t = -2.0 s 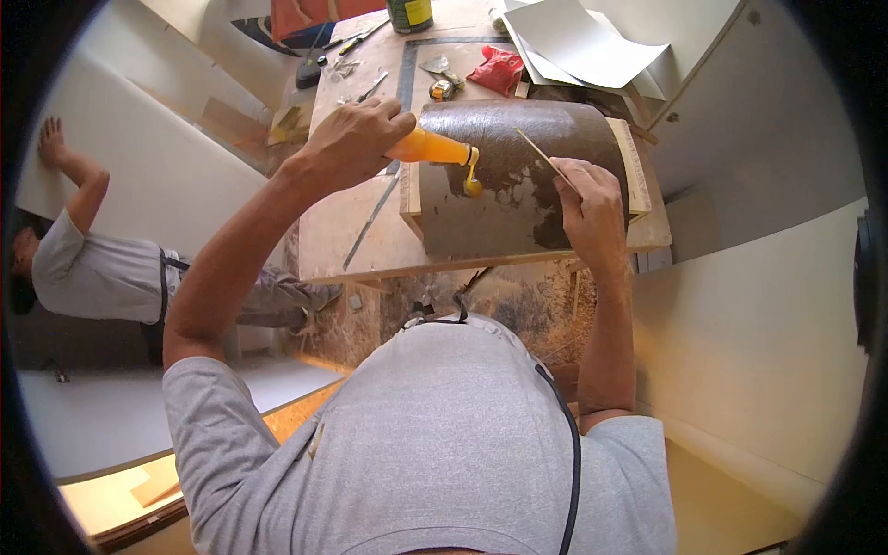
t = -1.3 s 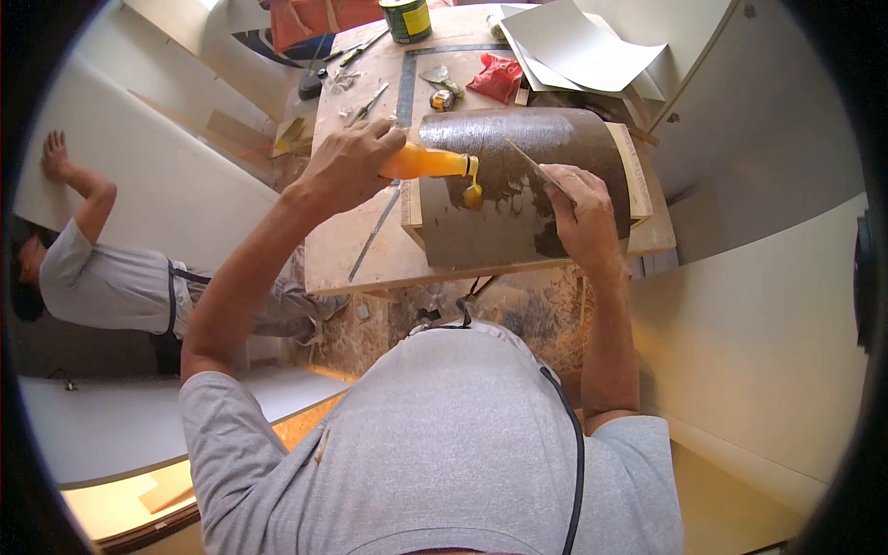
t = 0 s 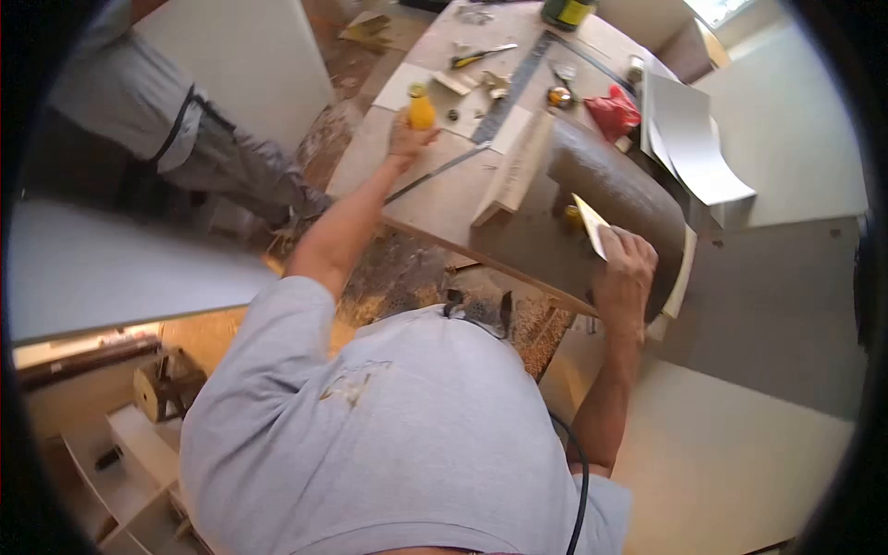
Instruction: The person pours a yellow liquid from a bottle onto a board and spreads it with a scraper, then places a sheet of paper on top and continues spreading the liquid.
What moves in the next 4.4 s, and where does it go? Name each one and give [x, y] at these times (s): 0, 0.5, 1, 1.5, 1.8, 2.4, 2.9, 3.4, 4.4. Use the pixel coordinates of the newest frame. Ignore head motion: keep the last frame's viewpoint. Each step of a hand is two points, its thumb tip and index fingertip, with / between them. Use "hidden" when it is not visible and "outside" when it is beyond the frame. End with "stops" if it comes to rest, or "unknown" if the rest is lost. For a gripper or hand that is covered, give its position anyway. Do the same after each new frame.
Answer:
flat white scraper: [592, 225] [599, 229] [576, 221] [548, 144] [526, 174] [538, 130] [537, 143] [529, 141] [504, 186]
curved brown laminate sheet: [599, 215] [599, 215] [595, 219] [582, 230] [579, 219] [571, 219] stops
left hand: [442, 125]/[429, 111] [435, 135]/[408, 128] [508, 237]/[527, 236] [481, 252]/[501, 250] [480, 250]/[499, 250] [471, 252]/[490, 250] [470, 250]/[490, 248] [470, 248]/[489, 246] [464, 246]/[488, 237]
right hand: [608, 248]/[605, 225] [611, 256]/[610, 231] [594, 239]/[586, 225] [561, 148]/[560, 150] [548, 183]/[544, 175] [550, 134]/[554, 136] [557, 155]/[557, 156] [554, 150]/[553, 150] [524, 192]/[526, 191]

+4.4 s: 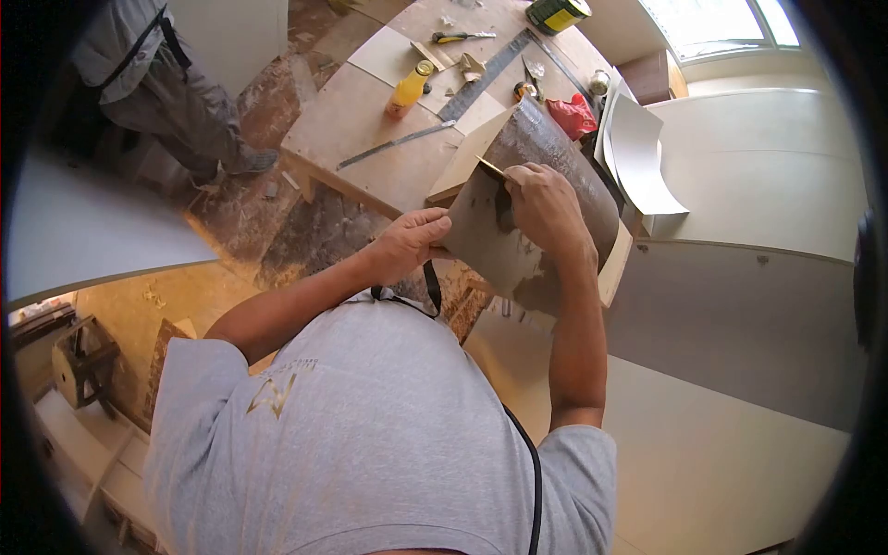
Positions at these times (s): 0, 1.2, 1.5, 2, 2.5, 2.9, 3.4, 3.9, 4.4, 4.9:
flat white scraper: [495, 171] [489, 196] [478, 219] [592, 201] [541, 186] [556, 201] [578, 194] [542, 244] [564, 201] [548, 232]
curved brown laminate sheet: [530, 208] [535, 191] [540, 198] [545, 205] [549, 188] [550, 191] [546, 197] [546, 191] [533, 192] [543, 187]
left hand: [449, 222]/[470, 215] [486, 233]/[501, 205] [484, 233]/[501, 217] [492, 226]/[513, 196] [474, 238]/[490, 216] [483, 246]/[496, 225] [503, 244]/[512, 242] [507, 250]/[511, 264] [484, 242]/[476, 263] [496, 244]/[508, 240]
right hand: [516, 180]/[514, 179] [502, 224]/[500, 201] [497, 250]/[494, 220] [606, 212]/[601, 195] [559, 200]/[554, 187] [571, 220]/[566, 207] [588, 201]/[585, 191] [563, 261]/[555, 241] [576, 213]/[573, 205] [567, 247]/[564, 238]

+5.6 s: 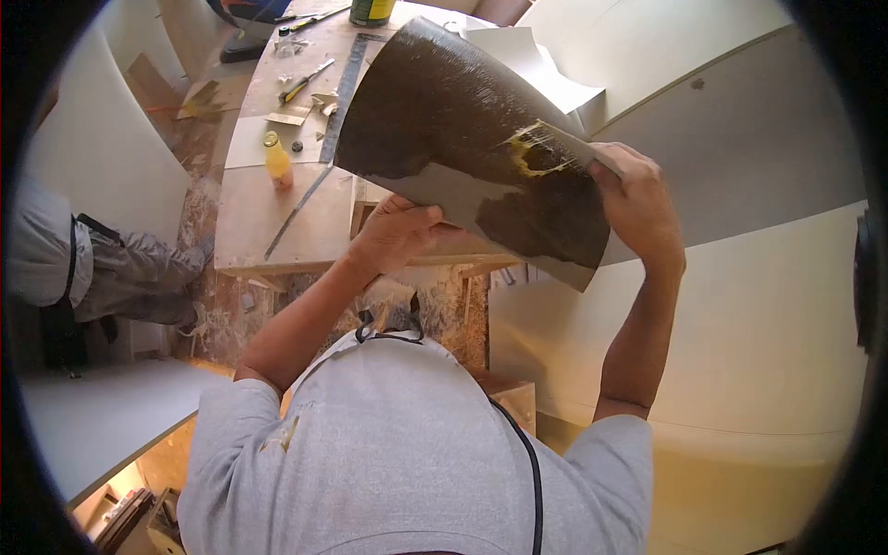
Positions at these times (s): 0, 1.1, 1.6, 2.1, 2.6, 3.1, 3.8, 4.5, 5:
flat white scraper: [574, 147] [456, 191] [388, 188] [344, 210] [384, 192] [422, 198] [465, 165] [492, 203] [487, 206]
curved brown laminate sheet: [475, 147] [422, 183] [423, 175] [419, 175] [420, 178] [417, 174] [423, 171] [437, 176] [448, 183]
left hand: [432, 207]/[449, 186] [371, 229]/[386, 219] [382, 230]/[401, 219] [381, 219]/[403, 216] [386, 231]/[405, 219] [368, 225]/[398, 218] [383, 224]/[405, 211] [355, 238]/[384, 232] [344, 211]/[358, 213]
right hand: [593, 160]/[584, 148] [463, 200]/[467, 199] [402, 205]/[404, 200] [371, 213]/[363, 205] [412, 192]/[399, 188] [453, 195]/[429, 191] [477, 169]/[477, 167] [517, 213]/[501, 198] [509, 217]/[497, 199]

